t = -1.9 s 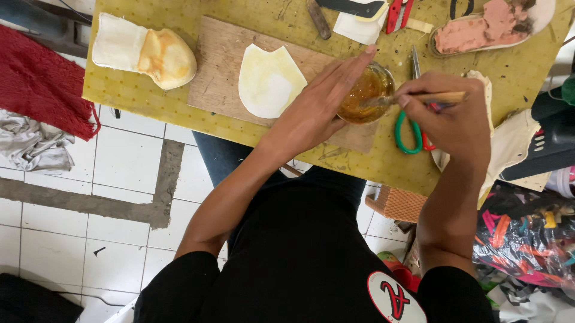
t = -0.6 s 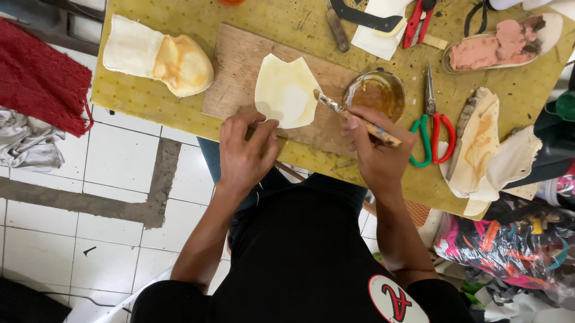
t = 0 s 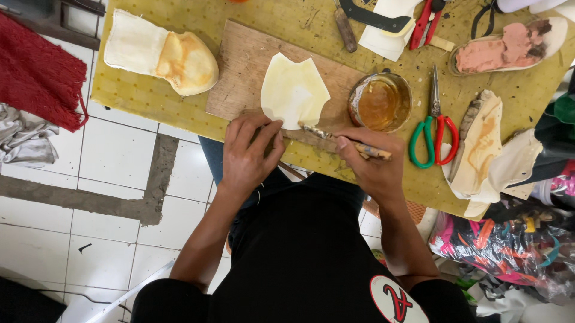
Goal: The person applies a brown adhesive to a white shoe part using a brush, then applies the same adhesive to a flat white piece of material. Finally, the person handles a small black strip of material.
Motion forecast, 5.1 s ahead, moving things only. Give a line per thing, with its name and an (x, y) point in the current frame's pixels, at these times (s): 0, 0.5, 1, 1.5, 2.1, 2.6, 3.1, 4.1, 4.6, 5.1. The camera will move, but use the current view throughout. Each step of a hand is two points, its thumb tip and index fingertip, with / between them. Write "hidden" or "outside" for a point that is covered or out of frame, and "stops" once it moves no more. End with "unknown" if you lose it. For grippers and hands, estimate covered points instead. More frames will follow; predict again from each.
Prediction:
wooden-handled glue brush: (345, 142) (353, 133) (327, 136) (331, 137) (356, 136) (432, 105) (440, 90) (336, 104) (329, 87) (311, 104)
left hand: (276, 130)/(281, 125) (277, 127)/(280, 125) (274, 128)/(277, 120) (270, 128)/(277, 120) (274, 129)/(279, 125) (282, 133)/(285, 124) (275, 102)/(277, 96) (259, 103)/(258, 93) (255, 103)/(256, 86) (256, 106)/(258, 87)
right hand: (336, 136)/(336, 132) (352, 127)/(346, 123) (317, 136)/(314, 128) (322, 134)/(318, 134) (350, 141)/(341, 134) (426, 103)/(415, 103) (434, 94)/(428, 111) (328, 102)/(328, 95) (321, 83)/(322, 81) (302, 108)/(296, 104)

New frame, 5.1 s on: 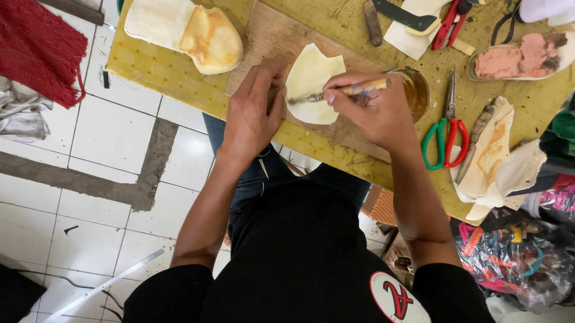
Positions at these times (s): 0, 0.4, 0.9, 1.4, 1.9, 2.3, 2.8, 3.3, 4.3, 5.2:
wooden-handled glue brush: (339, 92) (439, 81) (476, 85) (456, 113) (432, 120) (422, 116) (364, 90) (357, 76) (425, 56) (437, 102)
round tin of brown adhesive: (403, 96) (398, 99) (419, 113) (399, 113) (382, 112) stops
left hand: (281, 91)/(285, 71) (282, 88)/(292, 77) (285, 91)/(297, 78) (288, 90)/(296, 80) (287, 90)/(297, 77) (287, 89)/(295, 77) (283, 90)/(290, 82) (282, 92)/(290, 81) (282, 90)/(295, 85) (288, 89)/(296, 83)
right hand: (328, 96)/(323, 91) (436, 74)/(427, 77) (454, 88)/(445, 89) (450, 104)/(447, 105) (420, 119)/(420, 117) (412, 114)/(411, 120) (347, 97)/(343, 91) (340, 79)/(338, 76) (397, 65)/(395, 71) (421, 105)/(418, 109)

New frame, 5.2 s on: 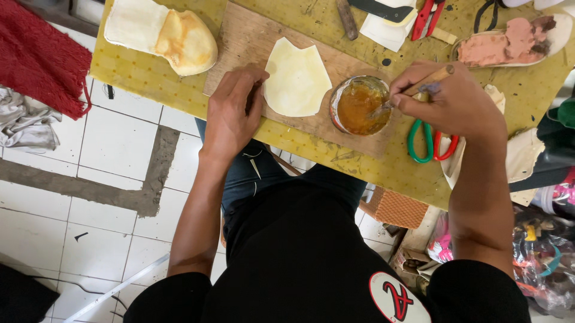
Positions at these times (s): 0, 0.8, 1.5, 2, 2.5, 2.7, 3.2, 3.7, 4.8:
wooden-handled glue brush: (411, 92) (339, 73) (315, 76) (325, 78) (399, 79) (401, 87) (411, 78) (355, 45) (414, 48)
left hand: (258, 86)/(264, 79) (257, 88)/(267, 91) (258, 88)/(267, 90) (257, 86)/(268, 84) (259, 85)/(270, 70) (267, 96)/(270, 75) (274, 101)/(259, 71) (271, 100)/(262, 82) (270, 100)/(261, 84)
right hand: (396, 96)/(393, 100) (322, 79)/(324, 82) (299, 88)/(296, 83) (309, 89)/(306, 86) (377, 85)/(376, 85) (384, 97)/(378, 95) (405, 88)/(395, 91) (334, 55)/(333, 47) (396, 51)/(392, 55)

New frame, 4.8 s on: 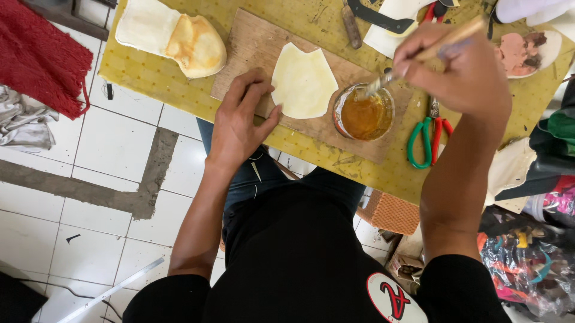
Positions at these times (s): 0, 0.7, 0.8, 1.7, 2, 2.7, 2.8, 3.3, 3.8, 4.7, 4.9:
wooden-handled glue brush: (419, 59) (416, 84) (417, 81) (341, 31) (389, 4) (423, 103) (413, 114) (415, 115) (417, 100) (355, 44) (381, 37)
left hand: (279, 104)/(270, 89) (281, 107)/(273, 81) (282, 107)/(274, 80) (279, 106)/(273, 81) (279, 106)/(275, 85) (284, 115)/(283, 101) (281, 107)/(286, 96) (288, 70)/(292, 59) (284, 64)/(295, 53) (280, 66)/(289, 54) (278, 69)/(289, 55)
right hand: (402, 61)/(397, 65) (404, 88)/(400, 89) (405, 83)/(398, 87) (323, 36)/(322, 36) outside (404, 94)/(406, 94) (394, 106)/(396, 106) (398, 111)/(393, 114) (404, 97)/(395, 104) (336, 46)/(332, 43) (366, 40)/(360, 44)

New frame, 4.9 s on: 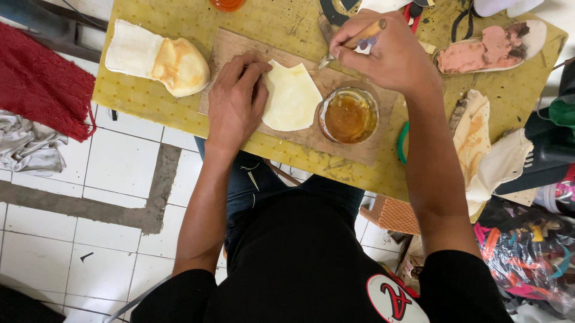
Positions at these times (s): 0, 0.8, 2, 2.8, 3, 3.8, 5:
wooden-handled glue brush: (352, 44) (351, 49) (342, 64) (396, 97) (383, 105) (343, 103) (290, 110)
left hand: (257, 82)/(266, 68) (257, 79)/(267, 67) (257, 80)/(266, 67) (251, 83)/(268, 70) (253, 83)/(269, 69) (246, 72)/(268, 71) (244, 71)/(270, 67)
right hand: (338, 48)/(333, 52) (333, 51)/(333, 57) (328, 70)/(325, 67) (383, 104)/(377, 104) (368, 113)/(364, 108) (327, 105)/(325, 97) (275, 106)/(276, 110)

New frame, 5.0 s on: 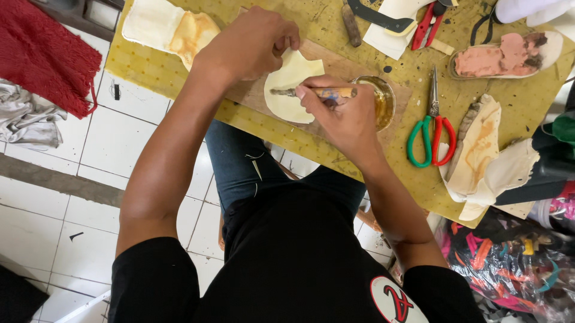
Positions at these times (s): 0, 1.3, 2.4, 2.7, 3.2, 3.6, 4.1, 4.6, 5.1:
wooden-handled glue brush: (314, 92) (415, 93) (324, 45) (312, 73) (403, 19) (395, 138) (386, 157) stops
black angled strip of material: hidden hidden outside outside outside outside (450, 9) (441, 0) (511, 182)
left hand: (265, 53)/(291, 51) (282, 100)/(297, 43) (280, 102)/(264, 43) (281, 101)/(264, 46) (264, 97)/(267, 47) (260, 61)/(260, 21) (408, 8)/outside outside (472, 141)/(489, 81)
right hand: (299, 86)/(298, 92) (405, 100)/(396, 104) (309, 43)/(306, 37) (296, 77)/(292, 72) (388, 14)/(383, 10) (391, 140)/(392, 125) (391, 158)/(418, 139) (391, 194)/(425, 152) (415, 235)/(456, 184)

